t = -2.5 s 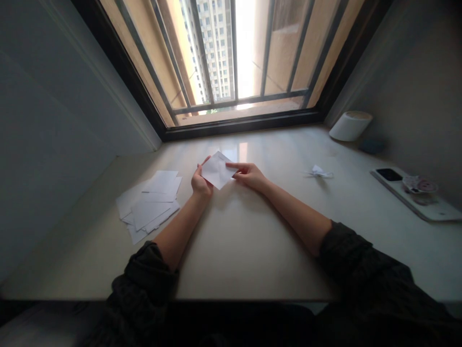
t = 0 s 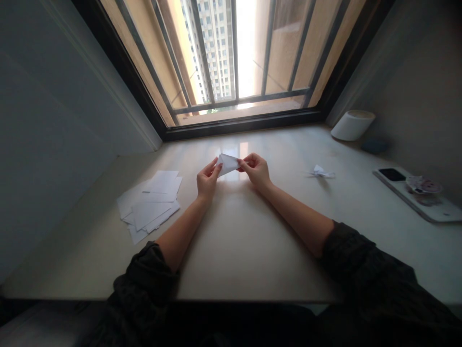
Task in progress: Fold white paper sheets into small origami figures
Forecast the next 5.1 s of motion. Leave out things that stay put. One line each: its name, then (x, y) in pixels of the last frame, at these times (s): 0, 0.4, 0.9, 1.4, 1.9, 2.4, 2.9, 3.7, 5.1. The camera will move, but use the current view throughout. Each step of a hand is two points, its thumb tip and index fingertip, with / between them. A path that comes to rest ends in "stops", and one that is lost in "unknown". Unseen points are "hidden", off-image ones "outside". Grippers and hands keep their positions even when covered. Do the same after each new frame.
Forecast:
white square origami paper: (228, 164) (230, 169) (230, 170) (230, 171) (230, 172) (230, 173) (230, 173) (230, 174) (227, 166)
right hand: (238, 159)/(244, 163) (234, 165)/(232, 158) (235, 164)/(232, 160) (234, 165)/(231, 162) (233, 167)/(231, 162) (233, 167)/(230, 162) (232, 168)/(230, 162) (233, 168)/(230, 163) (226, 170)/(229, 174)

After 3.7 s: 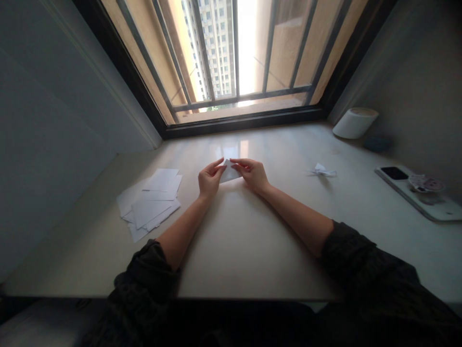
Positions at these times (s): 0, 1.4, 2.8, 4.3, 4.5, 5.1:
white square origami paper: (230, 173) (227, 164) (231, 162) (231, 165) (231, 167) (229, 162)
left hand: (227, 167)/(224, 159) (220, 161)/(213, 156) (232, 167)/(232, 174) (228, 166)/(230, 168) (225, 164)/(228, 168) (223, 163)/(225, 167)
right hand: (233, 166)/(230, 161) (226, 168)/(229, 172) (239, 156)/(241, 163) (235, 160)/(237, 171) (235, 160)/(238, 171) (232, 164)/(234, 172)

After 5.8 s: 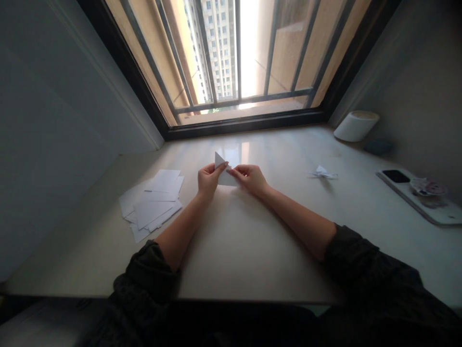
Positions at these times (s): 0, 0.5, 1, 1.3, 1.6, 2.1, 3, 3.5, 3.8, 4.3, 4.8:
white square origami paper: (224, 173) (216, 169) (219, 169) (217, 171) (218, 173) (229, 160) (232, 163) (233, 162) (231, 162) (230, 159) (230, 165)
left hand: (227, 164)/(227, 166) (211, 157)/(211, 160) (214, 160)/(214, 163) (212, 159)/(213, 163) (215, 161)/(214, 161) (215, 159)/(223, 162) (225, 166)/(227, 168) (225, 167)/(226, 168) (219, 169)/(222, 168) (211, 159)/(215, 157) (227, 167)/(217, 156)
right hand: (229, 171)/(232, 179) (232, 168)/(233, 176) (240, 161)/(238, 170) (232, 171)/(228, 161) (225, 183)/(221, 170) (238, 165)/(237, 164) (239, 162)/(241, 170) (245, 161)/(249, 152) (247, 162)/(239, 158) (239, 160)/(239, 166) (239, 162)/(241, 157)

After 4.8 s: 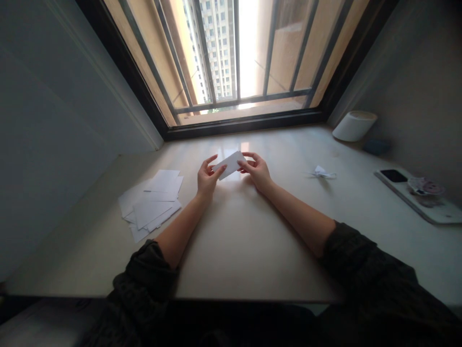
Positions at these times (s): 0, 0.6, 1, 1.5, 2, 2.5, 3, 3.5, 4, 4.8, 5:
left hand: (226, 166)/(217, 156) (231, 169)/(228, 162) (230, 170)/(227, 162) (227, 167)/(224, 160) (225, 165)/(221, 158) (226, 166)/(221, 156) (234, 172)/(229, 164) (236, 175)/(233, 170) (237, 177)/(234, 172) (227, 166)/(229, 169) (225, 165)/(227, 167)
right hand: (239, 161)/(241, 157) (235, 165)/(235, 159) (236, 164)/(235, 158) (233, 166)/(234, 167) (229, 170)/(233, 177) (231, 168)/(233, 175) (236, 163)/(235, 169) (242, 158)/(242, 162) (252, 153)/(250, 161) (233, 166)/(237, 176) (233, 167)/(235, 176)

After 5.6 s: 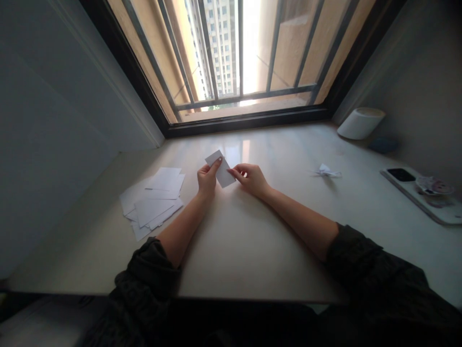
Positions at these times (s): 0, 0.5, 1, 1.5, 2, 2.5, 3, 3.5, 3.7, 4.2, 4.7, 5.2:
white square origami paper: (221, 169) (217, 168) (202, 164) (224, 167) (228, 160) (228, 163) (232, 161) (229, 158) (228, 158) (235, 159) (232, 172) (233, 174)
left hand: (222, 159)/(222, 160) (216, 158)/(217, 159) (199, 155)/(198, 156) (223, 159)/(226, 158) (230, 165)/(228, 158) (229, 164)/(230, 164) (225, 165)/(227, 166) (221, 164)/(221, 162) (222, 164)/(221, 162) (220, 166)/(224, 169) (228, 163)/(228, 157) (234, 169)/(233, 161)
right hand: (229, 170)/(233, 179) (229, 171)/(235, 180) (231, 171)/(237, 181) (224, 182)/(228, 165) (233, 171)/(228, 167) (233, 167)/(237, 171) (245, 157)/(246, 160) (244, 162)/(247, 147) (237, 165)/(240, 156) (243, 156)/(248, 164) (234, 167)/(238, 159) (238, 162)/(236, 157)

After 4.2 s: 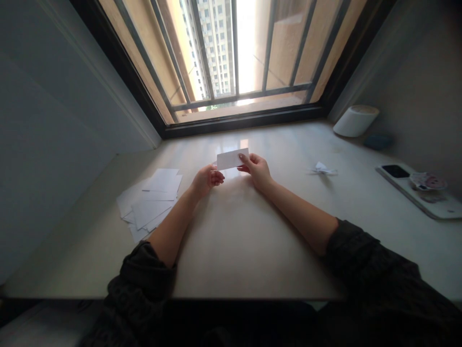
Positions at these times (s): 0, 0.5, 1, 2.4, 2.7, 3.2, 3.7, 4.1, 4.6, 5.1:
white square origami paper: (232, 159) (230, 172) (231, 174) (229, 167) (228, 166) (229, 168) stops
left hand: (218, 166)/(222, 169) (225, 163)/(225, 157) (232, 169)/(230, 161) (226, 165)/(221, 157) (225, 163)/(215, 151) (227, 165)/(223, 157) (232, 169)/(232, 173) (234, 172)/(235, 174) (236, 176)/(236, 178) (236, 176)/(236, 179)
right hand: (240, 155)/(245, 163) (231, 167)/(235, 158) (235, 162)/(234, 157) (230, 167)/(235, 175) (230, 166)/(237, 174) (231, 166)/(238, 173) (233, 164)/(238, 170) (234, 163)/(237, 169) (237, 159)/(239, 166) (237, 160)/(238, 164)

